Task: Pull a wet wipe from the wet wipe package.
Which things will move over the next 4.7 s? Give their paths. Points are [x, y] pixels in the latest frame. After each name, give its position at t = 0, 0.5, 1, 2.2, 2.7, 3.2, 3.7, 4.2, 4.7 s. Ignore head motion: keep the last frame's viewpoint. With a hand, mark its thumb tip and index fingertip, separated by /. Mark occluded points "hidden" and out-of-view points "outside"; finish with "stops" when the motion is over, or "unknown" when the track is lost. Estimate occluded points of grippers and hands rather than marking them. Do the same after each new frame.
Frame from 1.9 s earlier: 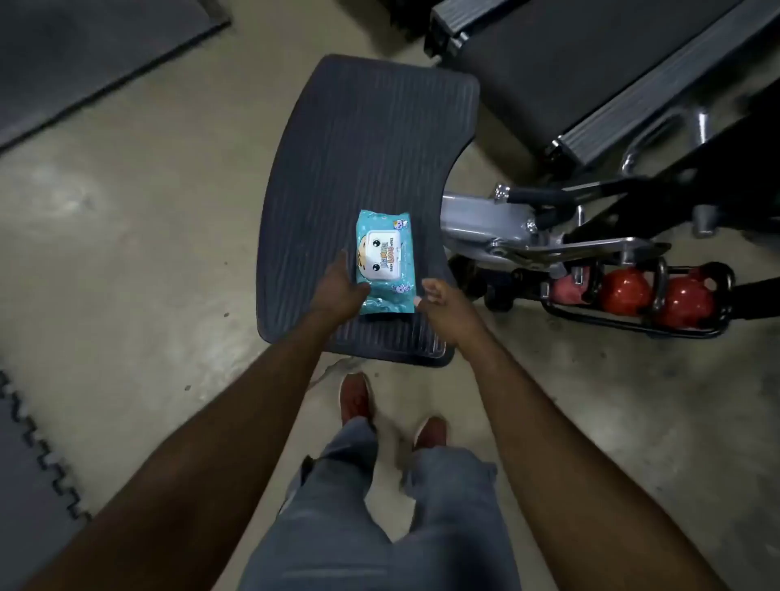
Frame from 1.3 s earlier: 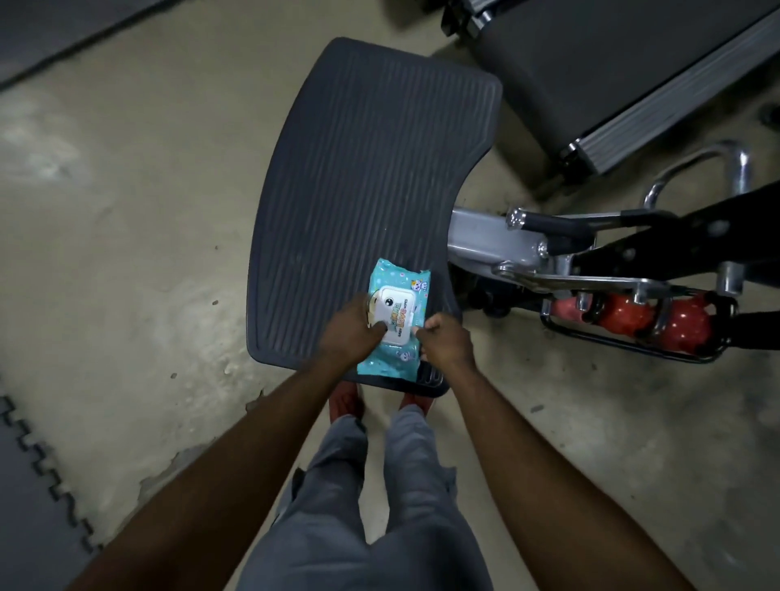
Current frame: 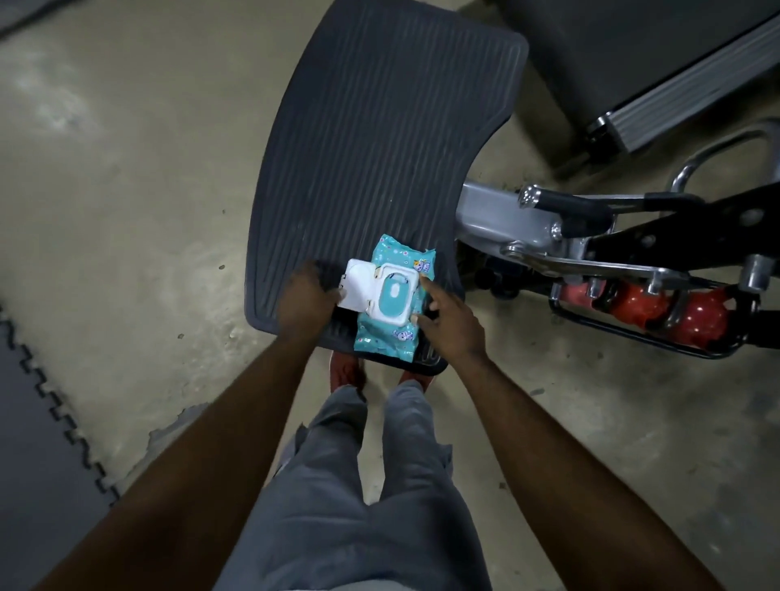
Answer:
white wet wipe: hidden hidden hidden hidden hidden [397, 292] [397, 284] [400, 289] [415, 293]
left hand: [340, 292]/[319, 272] [393, 326]/[358, 265] [389, 324]/[354, 269] [397, 322]/[351, 269] stops
right hand: [415, 317]/[423, 277] [397, 300]/[397, 285] [398, 284]/[400, 286] [394, 293]/[397, 281] [397, 293]/[395, 278] [399, 301]/[398, 290] [410, 283]/[409, 277] [408, 285]/[406, 285] [433, 290]/[432, 286]

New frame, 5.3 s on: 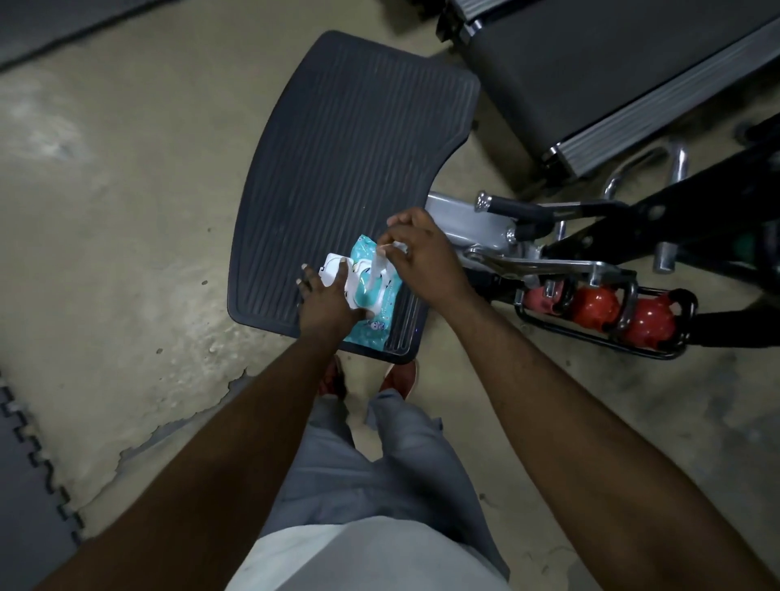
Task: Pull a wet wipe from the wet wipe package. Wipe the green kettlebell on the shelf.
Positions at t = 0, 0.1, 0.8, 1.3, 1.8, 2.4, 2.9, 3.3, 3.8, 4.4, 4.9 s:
white wet wipe: [379, 268] [376, 258] [405, 209] [490, 345] [706, 556] outside outside outside outside outside outside
left hand: [376, 313]/[339, 258] [376, 313]/[339, 259] [369, 305]/[334, 267] [456, 341]/[438, 343] [756, 569]/[758, 561] outside outside outside outside outside outside
right hand: [385, 247]/[381, 246] [380, 233]/[378, 234] [440, 190]/[439, 192] [541, 344]/[540, 340] [705, 571]/[708, 555] outside outside outside outside outside outside

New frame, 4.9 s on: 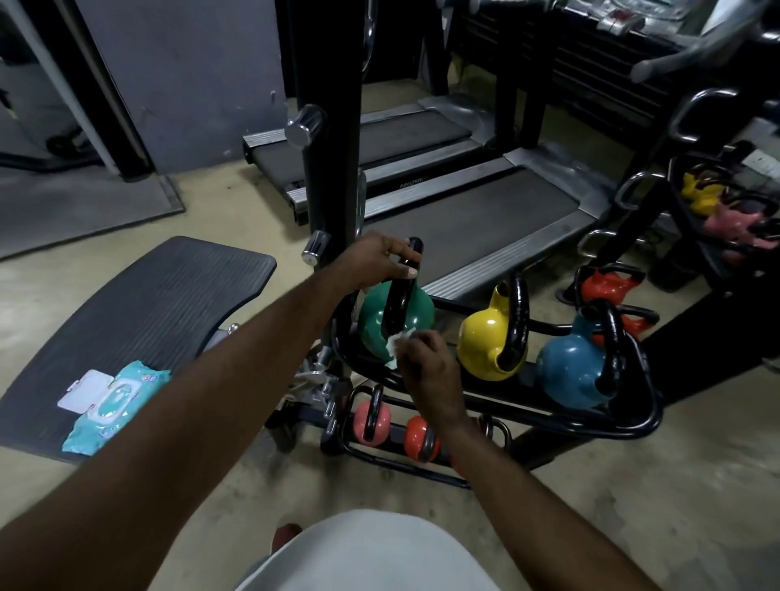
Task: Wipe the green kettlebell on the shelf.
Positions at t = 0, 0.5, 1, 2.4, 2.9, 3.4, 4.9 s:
white wet wipe: [397, 346] [374, 327] [411, 304] [413, 274] [387, 249] [426, 248] [425, 247]
left hand: [412, 276]/[416, 257] [411, 273]/[416, 255] [371, 304]/[376, 283] [384, 335]/[396, 308] [393, 340]/[404, 310] [405, 320]/[406, 303] [411, 288]/[419, 275]
right hand: [395, 352]/[395, 342] [386, 326]/[388, 321] [418, 301]/[413, 288] [416, 278]/[412, 268] [406, 262]/[389, 263] [424, 256]/[427, 253] [419, 256]/[412, 253]

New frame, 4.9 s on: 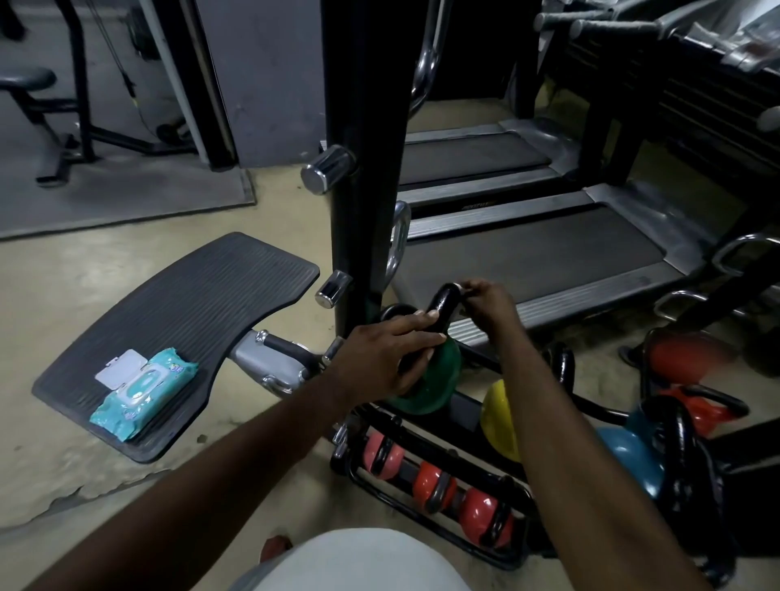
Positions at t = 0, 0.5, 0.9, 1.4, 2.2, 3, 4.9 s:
white wet wipe: [464, 294] [436, 290] [461, 301] [450, 277] hidden [425, 306] hidden
left hand: [431, 348]/[444, 334] [425, 359]/[441, 331] [430, 350]/[441, 332] [418, 379]/[427, 356] [416, 389]/[429, 352] [415, 385]/[427, 358] [460, 303]/[445, 279]
right hand: [455, 302]/[448, 297] [458, 289]/[437, 295] [453, 306]/[454, 311] [443, 277]/[448, 292] [409, 311]/[419, 306] [443, 323]/[425, 309] [331, 308]/[393, 284]

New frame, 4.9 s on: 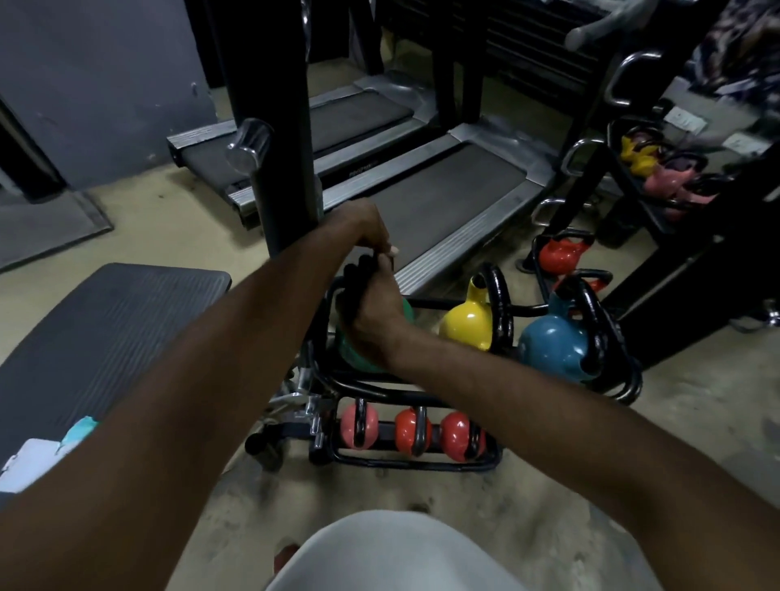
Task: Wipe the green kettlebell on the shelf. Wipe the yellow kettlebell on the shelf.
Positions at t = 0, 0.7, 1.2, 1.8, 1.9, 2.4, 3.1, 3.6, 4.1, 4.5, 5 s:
white wet wipe: hidden [392, 312] [368, 361] [534, 332] [516, 342] [513, 342] [515, 343] [516, 343] [519, 323] [518, 308] [502, 313]
left hand: [397, 257]/[374, 241] [401, 258]/[373, 240] [390, 247]/[387, 248] [502, 285]/[503, 271] [517, 280]/[512, 267] [516, 289]/[509, 272] [514, 285]/[505, 269] [508, 279]/[496, 279] [511, 284]/[501, 270] [503, 272]/[502, 265] [493, 263]/[495, 260]
right hand: [292, 293]/[337, 255] [384, 329]/[373, 309] [377, 363]/[383, 364] [544, 337]/[543, 323] [526, 343]/[518, 335] [515, 352]/[513, 324] [485, 353]/[487, 346] [511, 347]/[510, 340] [517, 325]/[515, 315] [517, 316]/[517, 301] [511, 321]/[505, 309]

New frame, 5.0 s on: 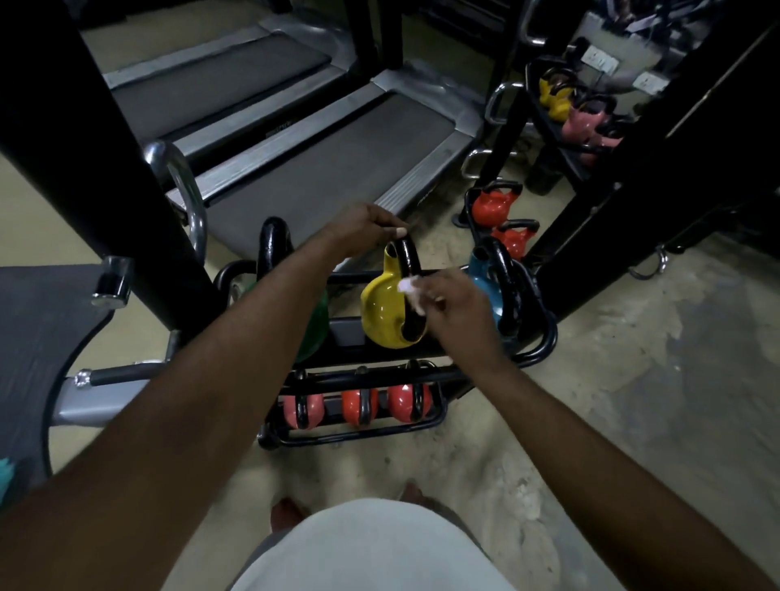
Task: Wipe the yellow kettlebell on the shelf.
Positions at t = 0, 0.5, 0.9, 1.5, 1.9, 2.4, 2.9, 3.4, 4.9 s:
white wet wipe: [409, 289] [420, 269] [419, 257] [417, 241] hidden hidden hidden [388, 258] [420, 245]
left hand: [402, 232]/[405, 228] [421, 322]/[416, 293] [427, 324]/[423, 295] [429, 312]/[423, 285] [423, 328]/[424, 283] [425, 324]/[425, 278] [420, 328]/[424, 281] [424, 327]/[424, 281] [427, 331]/[423, 286]
right hand: [419, 296]/[413, 283] [425, 281]/[421, 266] [416, 290]/[405, 295] [425, 258]/[416, 246] [405, 241]/[389, 239] [377, 255]/[382, 252] [394, 224]/[396, 231] [412, 256]/[396, 256] [418, 258]/[412, 256]

